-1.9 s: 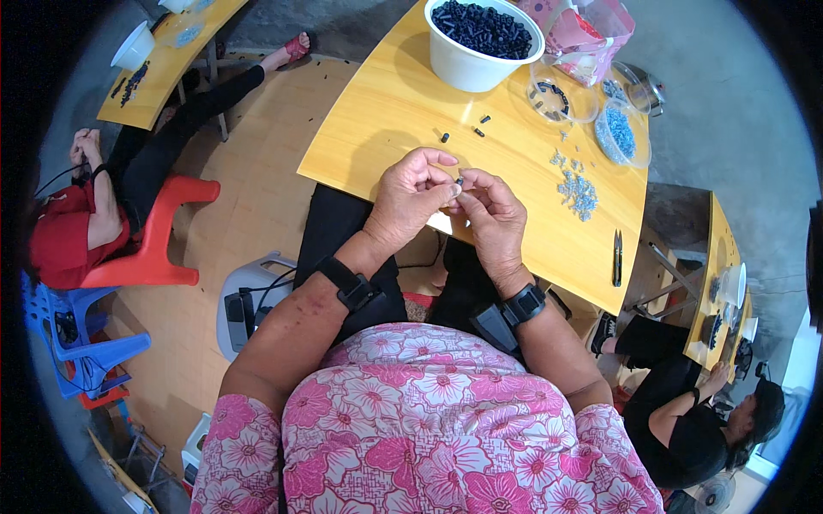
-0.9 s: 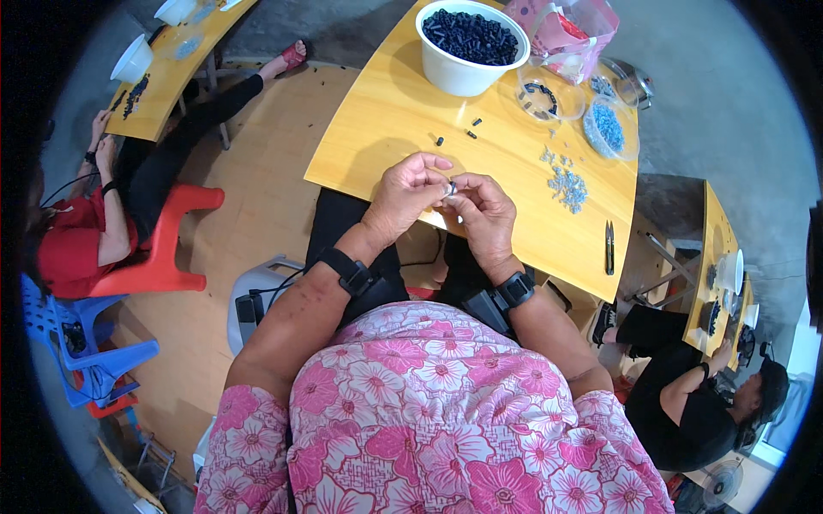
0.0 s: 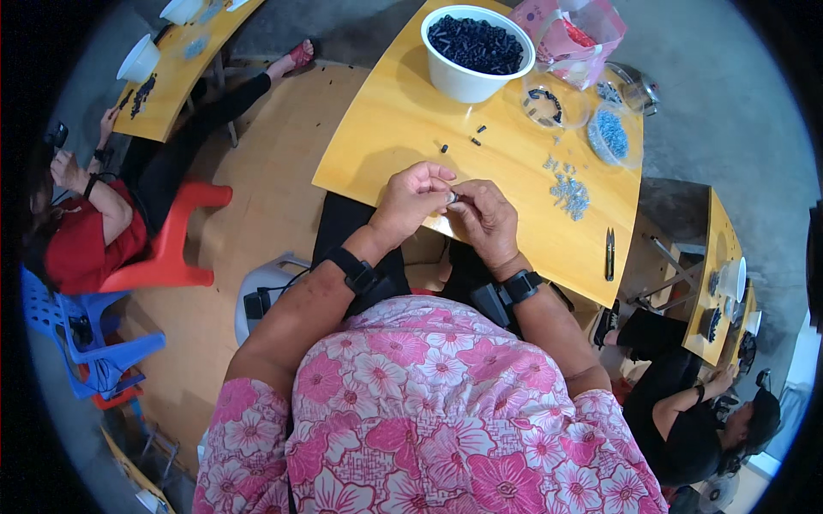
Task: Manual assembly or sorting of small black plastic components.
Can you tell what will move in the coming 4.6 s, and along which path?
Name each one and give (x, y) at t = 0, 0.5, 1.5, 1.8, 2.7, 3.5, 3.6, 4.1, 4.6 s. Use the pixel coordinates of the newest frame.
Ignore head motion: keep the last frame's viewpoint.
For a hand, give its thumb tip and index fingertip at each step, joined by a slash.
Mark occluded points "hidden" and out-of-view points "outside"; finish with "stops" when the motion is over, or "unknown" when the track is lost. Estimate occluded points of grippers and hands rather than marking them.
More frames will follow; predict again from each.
small black plastic shell: (457, 197) (454, 190) (453, 195) (456, 211) (457, 221) stops
small black plastic insert: (476, 141) (476, 141) (477, 166) (483, 202) (464, 217) (463, 220) (462, 220) (455, 218) (454, 221)
left hand: (449, 193)/(452, 178) (451, 197)/(451, 195) (450, 200)/(450, 196) (452, 219)/(455, 213) (455, 230)/(458, 220) stops
right hand: (456, 205)/(457, 192) (463, 200)/(462, 189) (487, 173)/(483, 164) (491, 201)/(481, 191) (473, 211)/(461, 202) (470, 215)/(460, 207) (470, 216)/(459, 208) (465, 218)/(458, 212) (462, 220)/(456, 215)

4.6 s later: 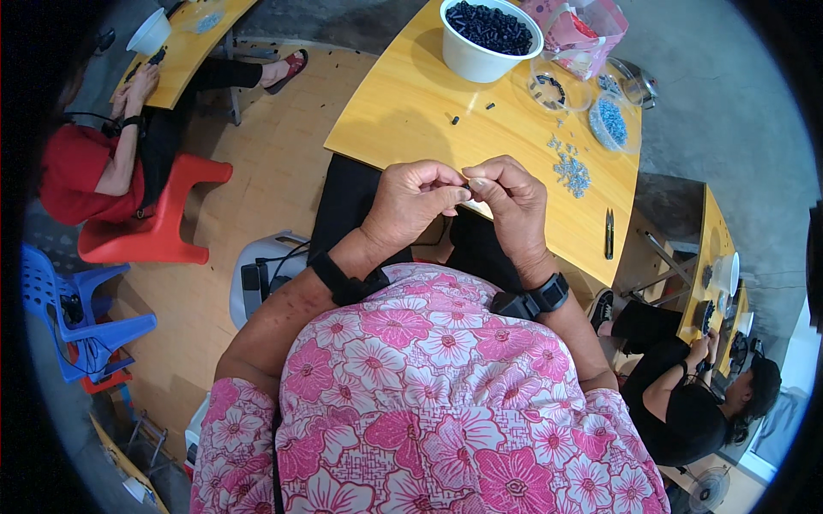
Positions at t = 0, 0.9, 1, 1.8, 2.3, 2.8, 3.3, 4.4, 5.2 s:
small black plastic shell: (465, 185) (461, 178) (462, 179) (461, 184) (460, 178) (460, 176) (462, 183) (463, 183) (603, 302)
small black plastic insert: (467, 181) (462, 172) (463, 174) (463, 182) (461, 173) (460, 171) (462, 176) (464, 177) (606, 300)
left hand: (461, 193)/(464, 187) (457, 183)/(462, 181) (455, 184)/(462, 181) (455, 189)/(460, 185) (453, 181)/(459, 182) (453, 178)/(460, 184) (469, 198)/(470, 164) (471, 199)/(467, 168) (458, 193)/(474, 177)
right hand: (474, 183)/(467, 178) (472, 184)/(463, 167) (475, 181)/(464, 165) (472, 187)/(463, 176) (458, 193)/(463, 165) (458, 192)/(463, 165) (464, 192)/(465, 168) (466, 192)/(463, 174) (599, 304)/(607, 295)

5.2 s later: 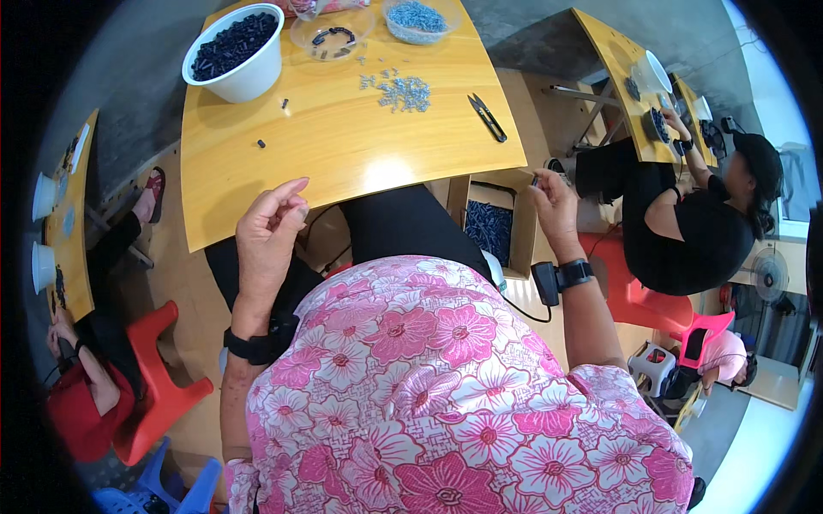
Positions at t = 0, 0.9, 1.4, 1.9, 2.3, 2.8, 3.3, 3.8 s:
small black plastic shell: (261, 143) (261, 143) (275, 157) (291, 194) (289, 199) (295, 195) (302, 178) (306, 183)
left hand: (300, 208)/(303, 181) (280, 209)/(281, 193) (281, 208)/(282, 193) (291, 204)/(292, 194) (290, 205)/(289, 195) (294, 203)/(289, 195) (305, 187)/(303, 181) (308, 191)/(306, 186)
right hand: (532, 188)/(534, 172) (280, 146)/(269, 133) (285, 158)/(279, 156) (304, 194)/(291, 188) (308, 194)/(301, 192) (307, 196)/(305, 192) (384, 136)/(385, 130) (368, 95)/(370, 97)

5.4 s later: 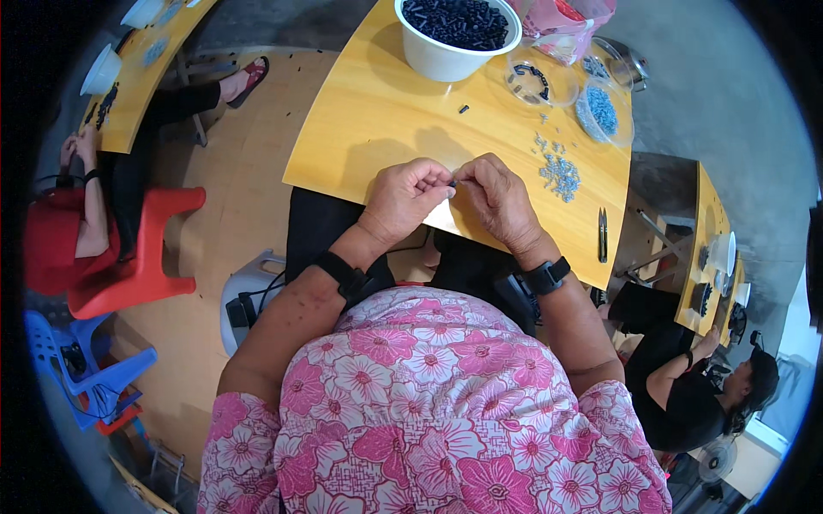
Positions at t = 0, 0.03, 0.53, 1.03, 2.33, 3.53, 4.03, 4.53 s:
left hand: (447, 191)/(446, 182) (447, 190)/(446, 181) (445, 186)/(444, 169) (440, 177)/(438, 165) (434, 175)/(434, 168) stops
right hand: (467, 186)/(466, 179) (467, 186)/(466, 179) (464, 196)/(464, 186) (458, 175)/(454, 172) (458, 176)/(450, 171) stops

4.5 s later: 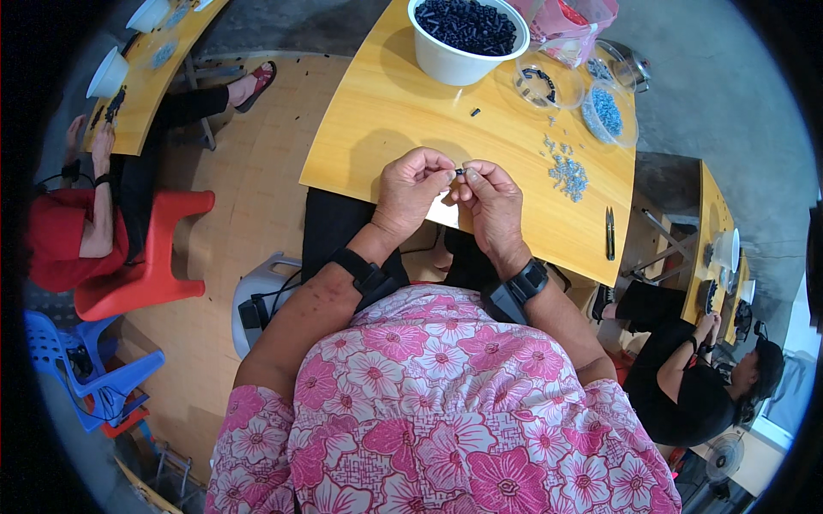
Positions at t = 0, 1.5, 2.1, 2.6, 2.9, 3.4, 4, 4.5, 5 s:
small black plastic shell: (459, 171) (448, 167) (445, 165) (432, 172) (436, 210) (473, 275) (476, 278) (476, 280) (472, 274)
small black plastic insert: (475, 112) (475, 112) (478, 120) (474, 170) (471, 213) (496, 285) (490, 291) (488, 292) (484, 284)
left hand: (449, 173)/(449, 167) (447, 169)/(442, 153) (444, 170)/(443, 162) (433, 180)/(431, 166) (433, 220)/(432, 197) (465, 284)/(467, 263) (467, 289)/(470, 268) (469, 288)/(473, 268) (466, 282)/(469, 265)
right hand: (470, 173)/(463, 167) (457, 184)/(450, 159) (480, 126)/(481, 123) (480, 169)/(480, 164) (479, 208)/(476, 200) (505, 274)/(504, 257) (499, 280)/(499, 262) (498, 282)/(498, 264) (492, 272)/(491, 259)

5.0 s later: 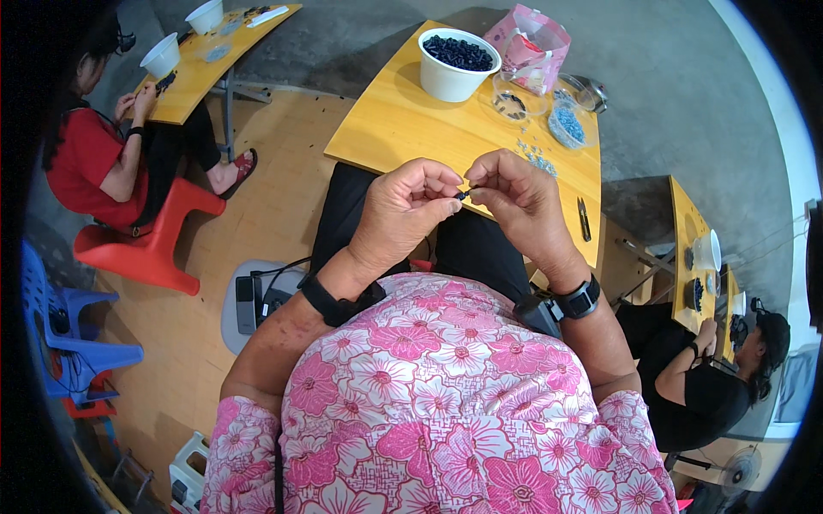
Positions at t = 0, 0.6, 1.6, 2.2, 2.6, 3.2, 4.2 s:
small black plastic shell: (459, 195) (455, 193) (448, 175) (454, 178) (449, 175) (454, 190) (540, 205)
small black plastic insert: (468, 191) (460, 192) (450, 168) (453, 170) (450, 170) (453, 182) (545, 197)
left hand: (454, 205)/(456, 185) (449, 198)/(451, 180) (439, 179)/(435, 162) (442, 176)/(442, 160) (443, 177)/(440, 159) (468, 205)/(462, 172) (456, 215)/(465, 165)
right hand: (475, 196)/(472, 178) (471, 193)/(466, 178) (446, 191)/(451, 164) (448, 191)/(453, 164) (446, 191)/(452, 165) (455, 199)/(452, 176) (538, 214)/(535, 192)

